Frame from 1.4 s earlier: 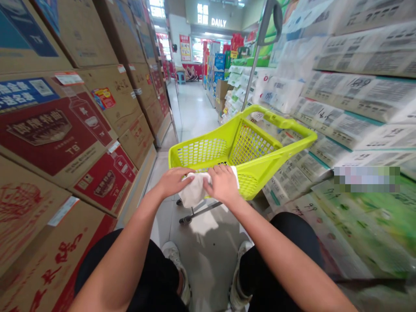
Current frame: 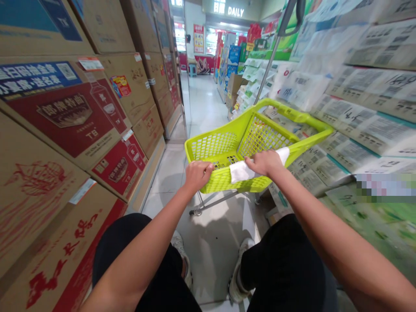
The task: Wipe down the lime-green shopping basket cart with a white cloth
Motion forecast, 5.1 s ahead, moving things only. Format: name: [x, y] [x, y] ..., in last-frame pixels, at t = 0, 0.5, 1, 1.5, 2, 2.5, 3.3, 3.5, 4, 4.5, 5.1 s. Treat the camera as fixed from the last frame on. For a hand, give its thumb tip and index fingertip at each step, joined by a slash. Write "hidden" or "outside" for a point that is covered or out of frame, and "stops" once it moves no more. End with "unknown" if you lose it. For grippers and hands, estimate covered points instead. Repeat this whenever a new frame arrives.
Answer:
lime-green shopping cart: [246, 149] [246, 149] [247, 149] [247, 147] [249, 149] [247, 148] [248, 148] [248, 149] [244, 150] [232, 149] [214, 151]
white cloth: [255, 166] [229, 174] [224, 177] [257, 166] [221, 175] [261, 165] [243, 172] [223, 175] [266, 163] [230, 171] [233, 163]
left hand: [212, 165]/[213, 171] [204, 166]/[206, 164] [205, 162]/[213, 164] [208, 167]/[211, 165] [207, 158]/[208, 162] [216, 165]/[212, 167] [216, 169]/[216, 158] [212, 169]/[210, 165] [209, 173]/[200, 175] [213, 184]/[202, 181] [186, 192]/[185, 185]
right hand: [243, 159]/[254, 165] [222, 163]/[235, 169] [215, 167]/[224, 172] [252, 153]/[260, 160] [214, 166]/[220, 169] [252, 155]/[256, 159] [235, 164]/[241, 166] [212, 174]/[215, 171] [259, 156]/[263, 156] [225, 163]/[228, 163] [229, 158]/[226, 157]

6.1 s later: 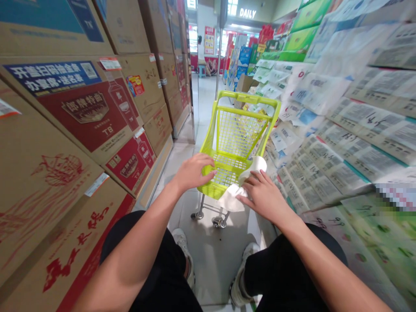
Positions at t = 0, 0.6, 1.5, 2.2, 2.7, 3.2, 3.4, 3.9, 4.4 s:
lime-green shopping cart: [237, 149] [244, 149] [249, 150] [246, 151] [245, 149] [238, 147] stops
white cloth: [242, 185] [248, 188] [233, 195] [236, 192] [254, 191] [258, 185] [253, 185] [257, 185] [257, 185]
left hand: [216, 171]/[215, 166] [211, 163]/[211, 156] [214, 182]/[211, 186] [219, 193]/[215, 191] [241, 192]/[233, 191] [227, 167]/[226, 148] [226, 171]/[225, 153] unknown
right hand: [237, 195]/[242, 188] [207, 184]/[210, 181] [237, 192]/[243, 195] [224, 196]/[234, 194] [246, 180]/[252, 189] [238, 177]/[243, 187] [229, 181]/[236, 186] [233, 187]/[239, 186] [226, 187]/[223, 184]

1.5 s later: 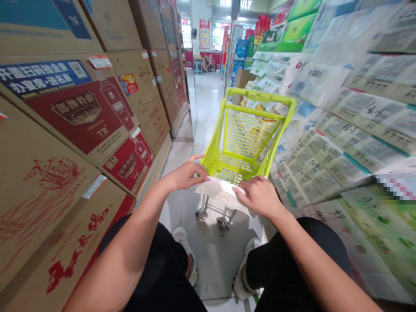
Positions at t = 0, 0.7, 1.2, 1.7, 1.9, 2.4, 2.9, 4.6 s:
lime-green shopping cart: [245, 146] [243, 147] [242, 145] [235, 143] [234, 143] [235, 144] [236, 144] [241, 146]
white cloth: [231, 192] [234, 189] [253, 187] [256, 181] [251, 181] [255, 181] [254, 181] [241, 194]
left hand: [211, 179]/[209, 184] [217, 191]/[213, 189] [239, 189]/[231, 188] [224, 164]/[223, 145] [223, 168]/[222, 150] unknown
right hand: [234, 189]/[241, 192] [222, 193]/[232, 191] [243, 177]/[251, 185] [236, 174]/[241, 183] [226, 178]/[234, 183] [231, 184]/[237, 183] [223, 185]/[221, 182] [227, 183]/[235, 187]

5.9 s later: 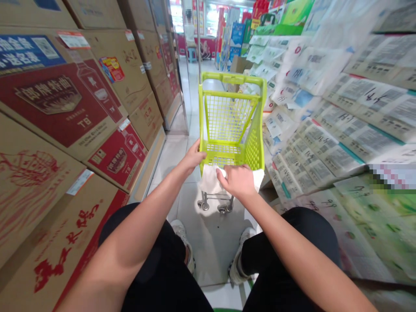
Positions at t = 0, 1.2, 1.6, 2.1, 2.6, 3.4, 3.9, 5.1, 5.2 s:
lime-green shopping cart: [229, 135] [218, 120] [214, 121] [217, 123] [217, 124] [219, 124] [219, 124] [213, 125] [213, 124]
white cloth: [225, 180] [224, 157] [222, 155] [222, 160] [225, 159] [225, 159] [218, 161] [213, 165] [207, 164]
left hand: [207, 158]/[212, 138] [206, 139]/[204, 126] [203, 138]/[202, 127] [203, 141]/[203, 129] [207, 141]/[208, 128] [206, 141]/[203, 129] [199, 141]/[198, 128] [198, 145]/[199, 131] [194, 145]/[195, 129]
right hand: [218, 170]/[227, 175] [215, 147]/[221, 156] [219, 145]/[226, 153] [210, 152]/[214, 152] [226, 143]/[232, 151] [226, 151]/[230, 157] [213, 160]/[221, 161] [202, 162]/[205, 164] [202, 162]/[205, 162]

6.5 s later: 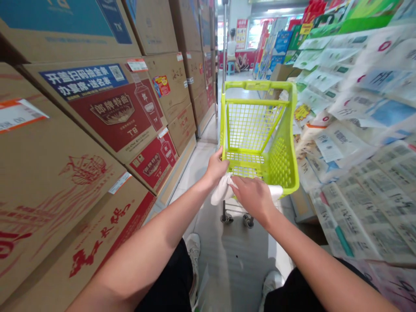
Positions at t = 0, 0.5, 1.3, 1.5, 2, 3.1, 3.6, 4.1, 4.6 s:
lime-green shopping cart: [255, 143] [253, 142] [250, 142] [249, 142] [253, 143] [251, 142] [253, 142] [254, 142] [241, 147]
white cloth: [242, 191] [246, 192] [244, 195] [239, 191] [251, 196] [243, 192] [239, 196] [250, 199] [284, 193]
left hand: [231, 164]/[235, 147] [229, 160]/[230, 147] [228, 164]/[229, 149] [226, 163]/[227, 146] [232, 167]/[228, 150] [216, 160]/[217, 144] [225, 167]/[224, 150] [229, 168]/[225, 151] [251, 176]/[246, 163]
right hand: [233, 185]/[235, 185] [238, 187]/[244, 189] [232, 189]/[235, 189] [233, 187]/[236, 187] [235, 189]/[238, 190] [239, 186]/[248, 190] [230, 188]/[238, 191] [237, 184]/[244, 191] [267, 179]/[271, 185]

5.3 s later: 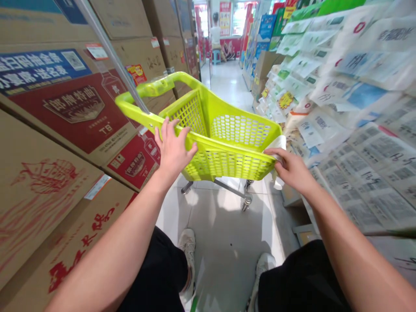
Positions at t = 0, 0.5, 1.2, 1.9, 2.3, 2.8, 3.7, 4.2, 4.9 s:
lime-green shopping cart: [211, 137] [206, 140] [212, 140] [212, 139] [212, 139] [214, 139] [221, 141] stops
white cloth: [278, 159] [278, 160] [272, 157] [266, 159] [262, 156] [256, 158] [281, 162] [268, 163] [276, 160]
left hand: [195, 145]/[192, 131] [201, 153]/[202, 140] [213, 152]/[214, 140] [209, 148]/[214, 139] [209, 148]/[215, 140] [211, 150]/[218, 140] [219, 156]/[231, 145] [218, 154]/[226, 142] [199, 145]/[183, 130]
right hand: [276, 164]/[265, 152] [257, 151]/[254, 138] [246, 153]/[245, 143] [263, 155]/[259, 151] [263, 155]/[260, 153] [266, 148]/[265, 151] [267, 147]/[269, 154] [239, 148]/[241, 153] [274, 147]/[274, 154]

